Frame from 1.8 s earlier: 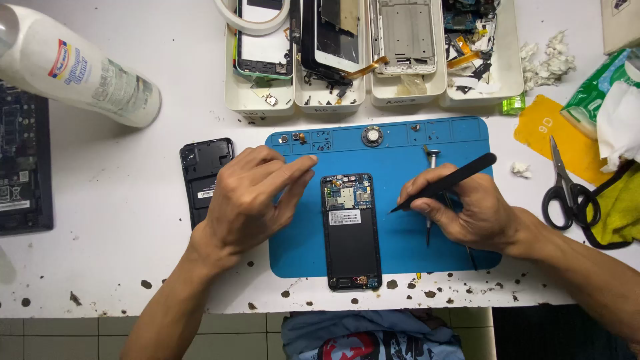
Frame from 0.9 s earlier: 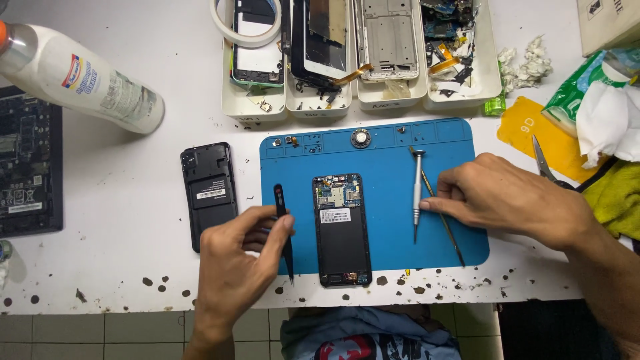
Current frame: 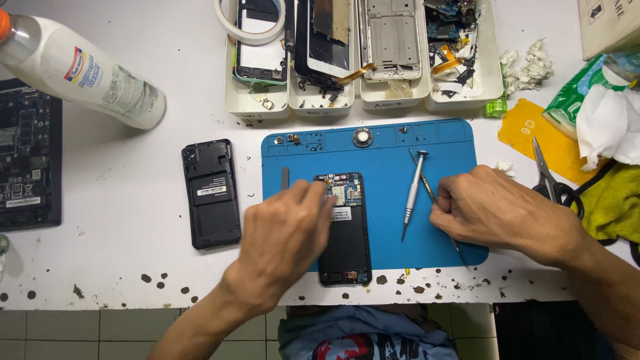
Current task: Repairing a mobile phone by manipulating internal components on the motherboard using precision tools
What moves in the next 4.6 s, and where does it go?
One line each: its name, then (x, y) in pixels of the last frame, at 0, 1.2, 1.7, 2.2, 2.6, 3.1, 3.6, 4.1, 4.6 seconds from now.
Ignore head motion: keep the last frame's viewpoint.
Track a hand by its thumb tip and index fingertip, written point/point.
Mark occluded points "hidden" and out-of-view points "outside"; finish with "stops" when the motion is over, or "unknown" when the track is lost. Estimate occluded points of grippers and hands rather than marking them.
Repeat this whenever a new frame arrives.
silver precision screwdriver: (413, 195) (373, 156) (389, 172) (429, 160) (417, 153) (408, 165) stops
thin metal pry tool: (438, 208) (453, 191) (439, 134) stops
left hand: (336, 200)/(324, 195) (375, 164)/(372, 181) (380, 184)/(380, 189) (330, 155)/(331, 160) (346, 175)/(347, 153) (358, 171)/(362, 148) stops
right hand: (438, 208)/(454, 221) (454, 190)/(487, 208) (385, 210)/(378, 183) (409, 176)/(407, 162) (420, 171)/(402, 144) (403, 165)/(390, 152) (389, 164)/(378, 151) (390, 163)/(382, 151) (396, 163)/(390, 150)

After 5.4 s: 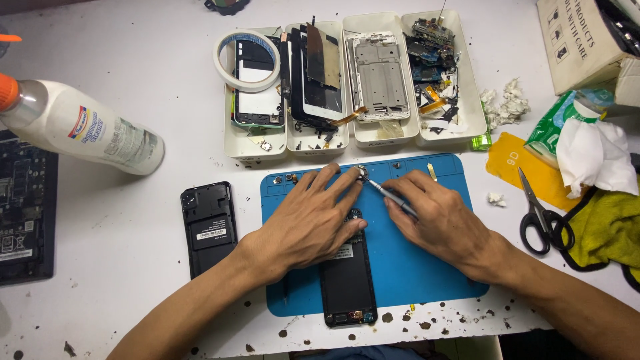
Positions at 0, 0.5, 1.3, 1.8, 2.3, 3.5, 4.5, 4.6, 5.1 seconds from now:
right hand: (386, 198)/(381, 185) (392, 201)/(385, 185) (388, 195)/(385, 189) (392, 205)/(393, 194) (390, 201)/(389, 191) (392, 202)/(392, 187) stops

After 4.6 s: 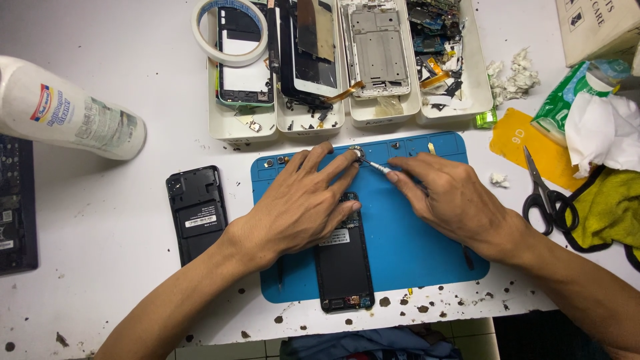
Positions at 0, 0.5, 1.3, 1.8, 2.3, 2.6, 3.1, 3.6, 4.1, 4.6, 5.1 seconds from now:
silver precision screwdriver: (402, 178) (401, 181) (400, 181) (400, 180) (402, 179) (403, 177) (402, 178) (404, 176) (424, 175) (402, 193) (412, 170)
left hand: (353, 201)/(352, 171) (355, 201)/(352, 171) (356, 200)/(352, 172) (356, 201)/(353, 171) (355, 201)/(353, 171) (356, 202)/(353, 172) (354, 200)/(353, 171) (355, 202)/(352, 172) (336, 183)/(345, 150) (344, 185)/(352, 158) (328, 226)/(334, 191)
right hand: (391, 172)/(388, 166) (391, 182)/(392, 168) (389, 181)/(389, 169) (391, 178)/(390, 168) (390, 179)/(389, 165) (391, 171)/(387, 164) (393, 179)/(392, 165) (392, 175)/(391, 165) (414, 191)/(410, 142) (389, 207)/(376, 186) (402, 176)/(391, 174)

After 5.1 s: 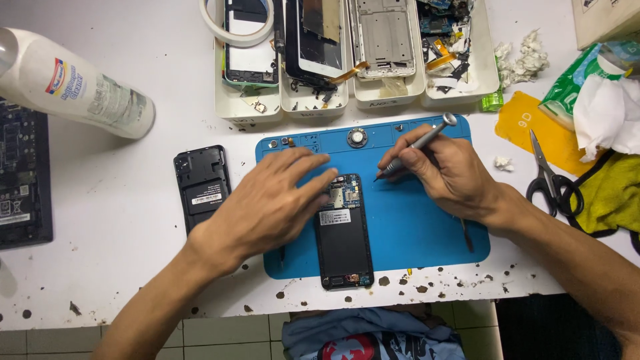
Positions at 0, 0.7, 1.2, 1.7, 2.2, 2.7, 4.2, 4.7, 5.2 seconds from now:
silver precision screwdriver: (414, 148) (388, 138) (386, 140) (382, 149) (376, 159) (378, 159) (373, 170) (368, 168) (367, 169)
left hand: (330, 203)/(336, 169) (329, 204)/(332, 187) (329, 205)/(334, 188) (329, 205)/(334, 188) (329, 204)/(332, 188) (329, 204)/(332, 188) (306, 180)/(371, 150) (300, 177)/(373, 147) (305, 171)/(369, 148)
right hand: (404, 154)/(392, 153) (373, 147)/(370, 149) (371, 149)/(368, 149) (367, 161)/(367, 156) (358, 173)/(361, 165) (357, 175)/(359, 159) (361, 181)/(358, 171) (353, 188)/(357, 169) (358, 177)/(360, 170)

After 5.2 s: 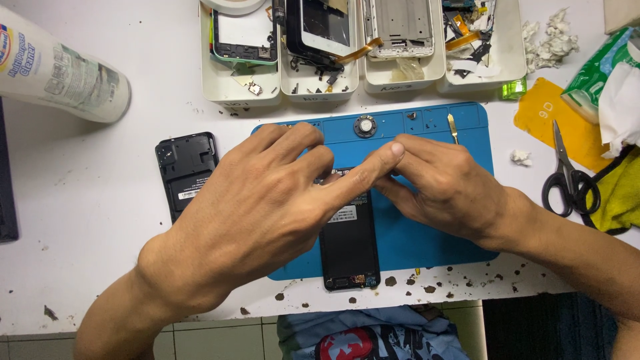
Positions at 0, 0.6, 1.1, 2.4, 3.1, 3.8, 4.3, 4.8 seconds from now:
left hand: (315, 168)/(393, 144) (318, 181)/(392, 148) (313, 191)/(393, 152) (309, 197)/(396, 148) (293, 194)/(394, 151) (293, 189)/(389, 153) (296, 187)/(392, 149) (302, 194)/(393, 148)
right hand: (370, 173)/(374, 165) (373, 176)/(366, 170) (375, 180)/(367, 173) (371, 181)/(368, 171) (372, 179)/(373, 170) (368, 190)/(371, 160) (370, 178)/(373, 169) (372, 179)/(371, 169)

